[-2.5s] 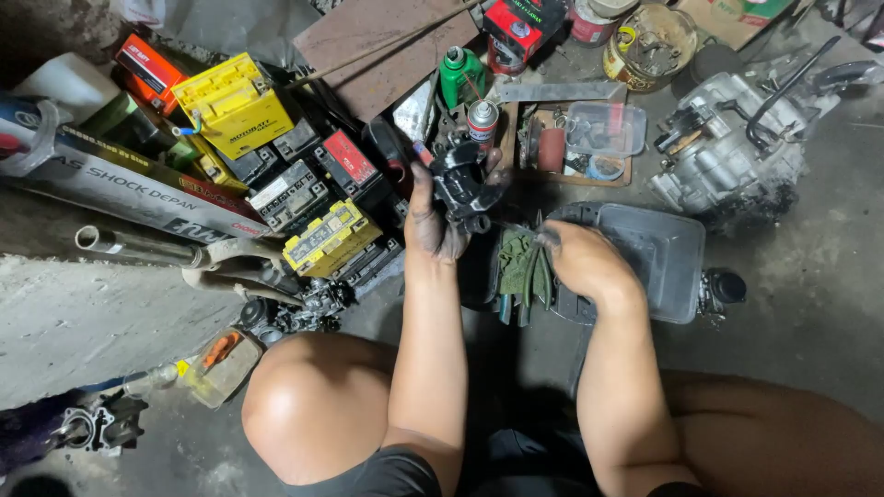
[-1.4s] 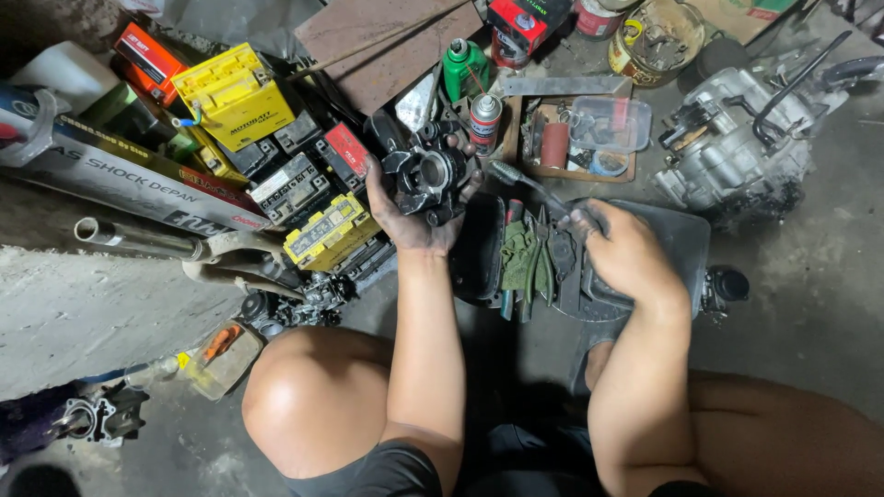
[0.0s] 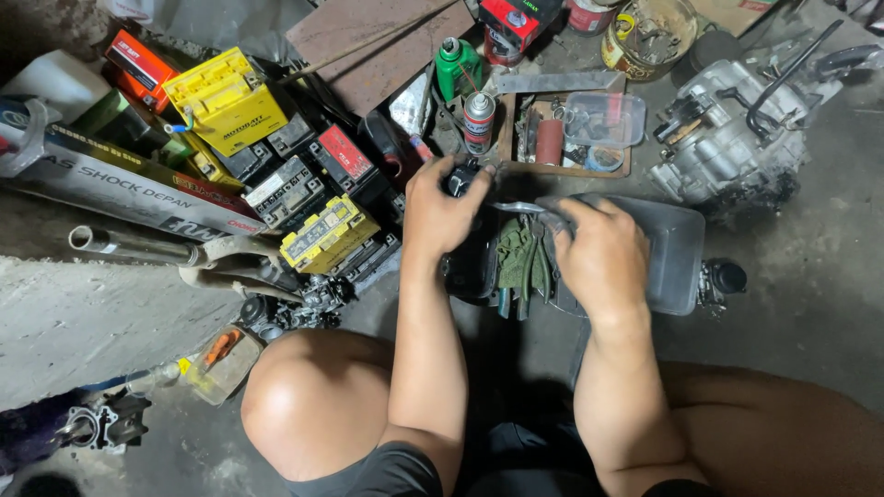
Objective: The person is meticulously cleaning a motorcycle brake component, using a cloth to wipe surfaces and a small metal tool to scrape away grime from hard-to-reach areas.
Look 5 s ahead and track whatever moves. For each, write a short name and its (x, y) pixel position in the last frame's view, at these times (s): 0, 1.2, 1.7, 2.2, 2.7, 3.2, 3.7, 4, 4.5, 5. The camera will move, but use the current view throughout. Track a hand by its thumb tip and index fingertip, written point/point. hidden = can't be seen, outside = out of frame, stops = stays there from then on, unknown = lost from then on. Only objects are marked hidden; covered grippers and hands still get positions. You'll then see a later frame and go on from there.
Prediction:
black metal brake caliper: (464, 175) (477, 180) (460, 176) (480, 183) (476, 183) (485, 186) stops
green-handled toothbrush: (547, 211) (562, 219) (539, 212) (548, 200) (560, 195) (566, 202) (566, 198) (563, 198) stops
left hand: (481, 174)/(461, 169) (504, 175)/(482, 164) (482, 167)/(464, 164) (472, 150)/(474, 148) (456, 146)/(462, 148) (469, 146)/(478, 153) (479, 149)/(485, 151) stops
right hand: (562, 228)/(561, 203) (579, 232)/(579, 210) (553, 229)/(554, 203) (545, 200)/(544, 193) (569, 197)/(564, 196) (584, 213)/(574, 209) (566, 195)/(571, 192) (580, 198)/(582, 200) (571, 197)/(580, 198) (583, 203)/(579, 213)

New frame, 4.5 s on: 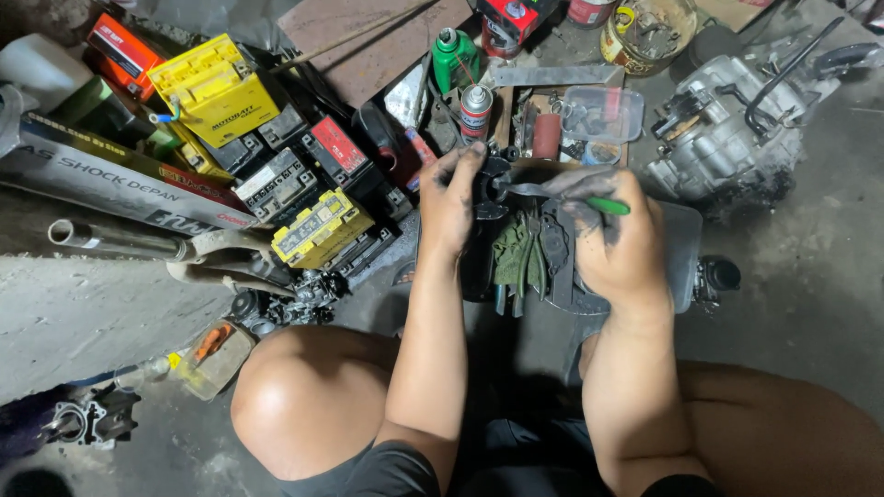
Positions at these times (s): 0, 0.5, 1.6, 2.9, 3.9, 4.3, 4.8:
black metal brake caliper: (489, 185) (488, 184) (484, 192) (501, 177) (492, 168) (485, 164) (476, 161)
green-handled toothbrush: (561, 195) (560, 201) (561, 208) (567, 203) (546, 199) (533, 204) (527, 204)
left hand: (483, 144)/(488, 148) (478, 146)/(482, 144) (479, 157)/(486, 152) (453, 154)/(470, 154) (461, 154)/(477, 136) (435, 135)/(459, 129) (426, 145)/(450, 129)
right hand: (571, 194)/(580, 196) (583, 201)/(579, 211) (577, 206)/(595, 213) (576, 191)/(567, 192) (552, 193)/(547, 195) (534, 212)/(530, 214) (521, 201)/(519, 203)

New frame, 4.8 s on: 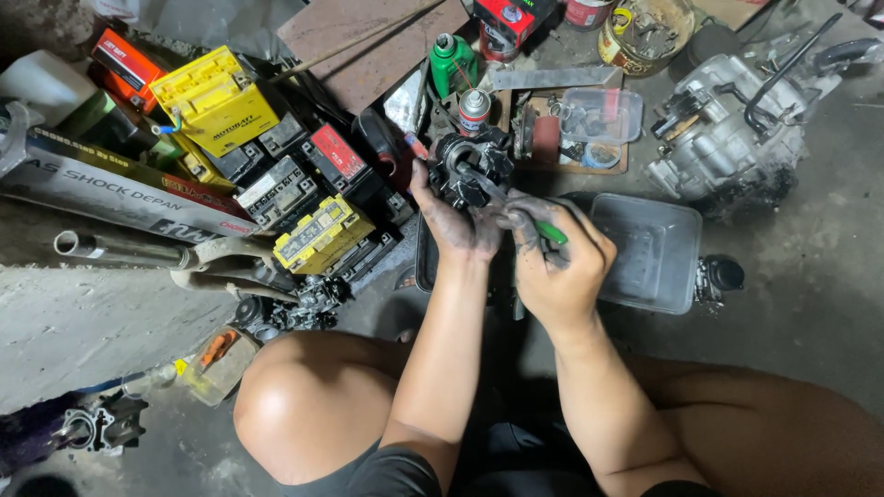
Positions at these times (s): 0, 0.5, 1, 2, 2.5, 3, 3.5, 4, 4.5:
black metal brake caliper: (470, 166) (458, 158) (458, 155) (458, 153) (459, 150) (464, 149) (477, 164) (466, 168) (466, 161)
green-handled toothbrush: (518, 208) (506, 202) (524, 194) (524, 194) (531, 193) (535, 188) (538, 196) (536, 195) (547, 193)
left hand: (419, 152)/(443, 135) (426, 162)/(424, 143) (416, 148)/(442, 136) (410, 145)/(441, 133) (412, 140)/(434, 126) (415, 149)/(442, 126) (440, 150)/(442, 156) (433, 141)/(452, 132) (416, 151)/(440, 143)
right hand: (511, 206)/(510, 208) (503, 208)/(504, 212) (539, 192)/(524, 198) (540, 192)/(528, 195) (530, 195)/(523, 197) (556, 186)/(547, 190) (537, 196)/(537, 195) (539, 189)/(533, 194) (555, 187)/(552, 194)

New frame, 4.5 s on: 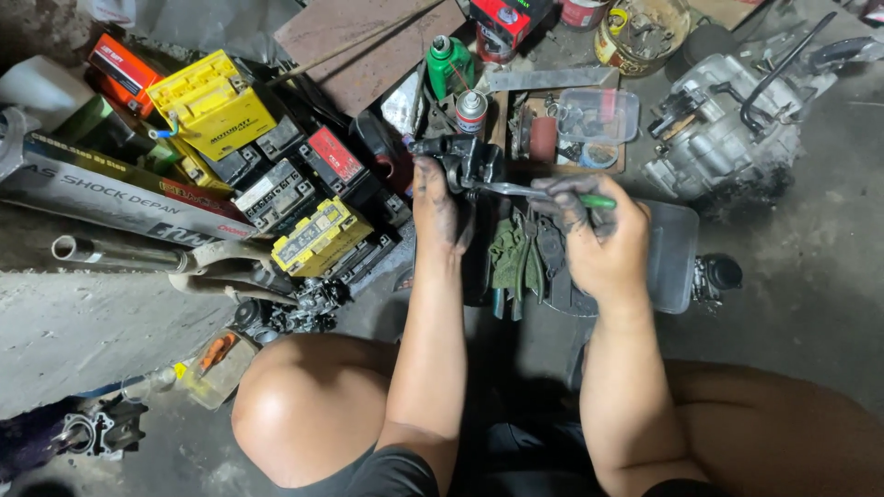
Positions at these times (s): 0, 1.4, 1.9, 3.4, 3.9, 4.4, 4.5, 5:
black metal brake caliper: (463, 163) (446, 174) (456, 168) (453, 159) (454, 161) (461, 163) (463, 163) (465, 169)
green-handled toothbrush: (543, 195) (548, 200) (572, 196) (529, 204) (540, 197) (560, 186) (557, 194) (536, 207)
left hand: (413, 153)/(437, 145) (469, 180)/(443, 158) (413, 145)/(458, 147) (408, 138)/(431, 144) (400, 154)/(416, 150) (408, 158)/(430, 148) (407, 155)/(433, 142) (410, 133)/(432, 132)
right hand: (551, 188)/(548, 195) (566, 180)/(559, 190) (636, 178)/(629, 186) (545, 209)/(537, 220) (552, 192)/(551, 200) (550, 197)/(555, 205) (545, 199)/(551, 210) (535, 198)/(541, 204)

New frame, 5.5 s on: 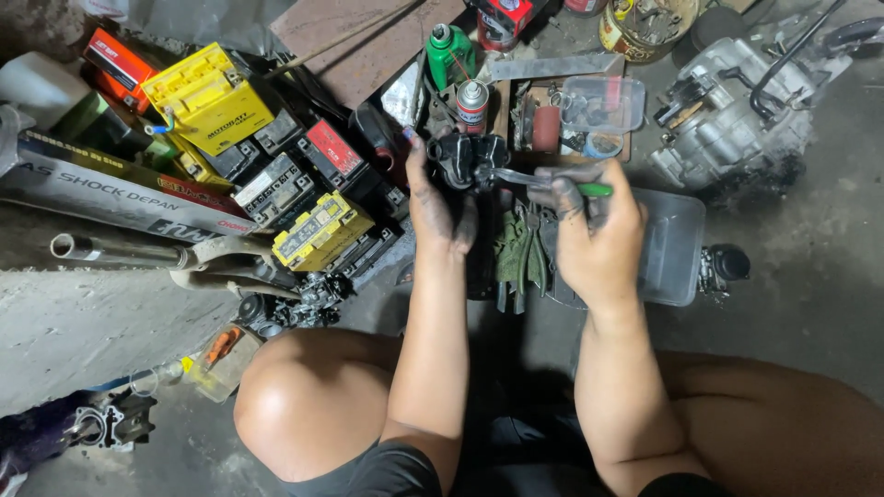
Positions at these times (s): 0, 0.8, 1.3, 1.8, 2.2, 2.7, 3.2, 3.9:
black metal brake caliper: (467, 157) (467, 155) (468, 155) (467, 158) (467, 159) (465, 157) (460, 157) (457, 185)
green-handled toothbrush: (547, 184) (554, 190) (541, 194) (553, 190) (556, 188) (556, 193) (624, 189) (672, 174)
left hand: (419, 135)/(445, 126) (422, 131)/(448, 130) (419, 143)/(439, 142) (433, 140)/(439, 136) (425, 150)/(437, 147) (423, 149)/(436, 152) (411, 148)/(446, 128) (411, 167)/(423, 175)
right hand: (560, 180)/(563, 187) (575, 181)/(576, 191) (548, 196)/(547, 200) (568, 182)/(569, 191) (565, 183)/(577, 190) (563, 193)/(568, 200) (694, 210)/(751, 189) (764, 196)/(811, 170)

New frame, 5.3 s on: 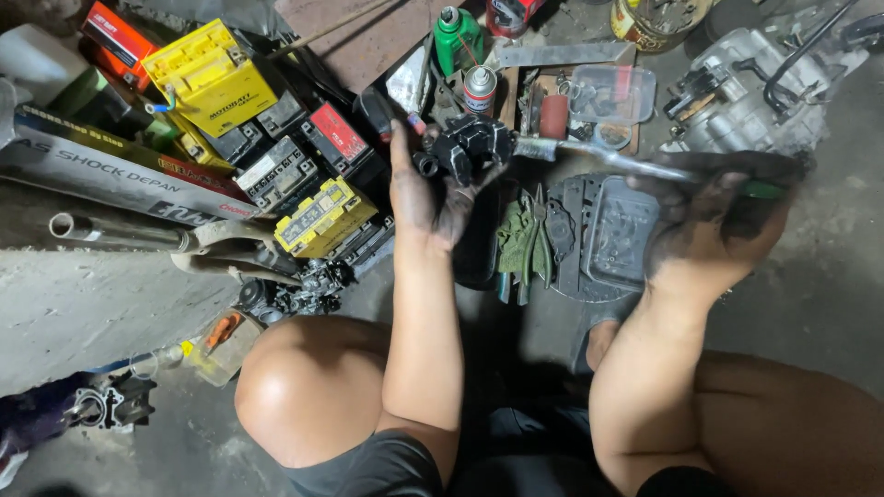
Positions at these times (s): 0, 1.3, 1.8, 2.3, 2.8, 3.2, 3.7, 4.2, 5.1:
black metal brake caliper: (467, 149) (471, 152) (472, 148) (469, 145) (454, 143) (450, 146) (454, 154) (448, 158) (491, 178)
green-handled toothbrush: (646, 168) (568, 174) (558, 187) (571, 168) (628, 173) (631, 182) (592, 220) (612, 216) (626, 191)
left hand: (400, 122)/(424, 130) (399, 129)/(434, 136) (403, 124)/(439, 135) (398, 132)/(433, 134) (402, 129)/(458, 103) (412, 131)/(476, 108) (413, 121)/(480, 107) (401, 144)/(419, 142) (486, 167)/(499, 165)
right hand: (732, 180)/(762, 149) (600, 162)/(582, 173) (565, 188)/(560, 201) (603, 152)/(600, 154) (716, 185)/(702, 192) (734, 198)/(724, 201) (629, 250)/(624, 238) (668, 241)/(668, 215) (667, 184)/(670, 178)

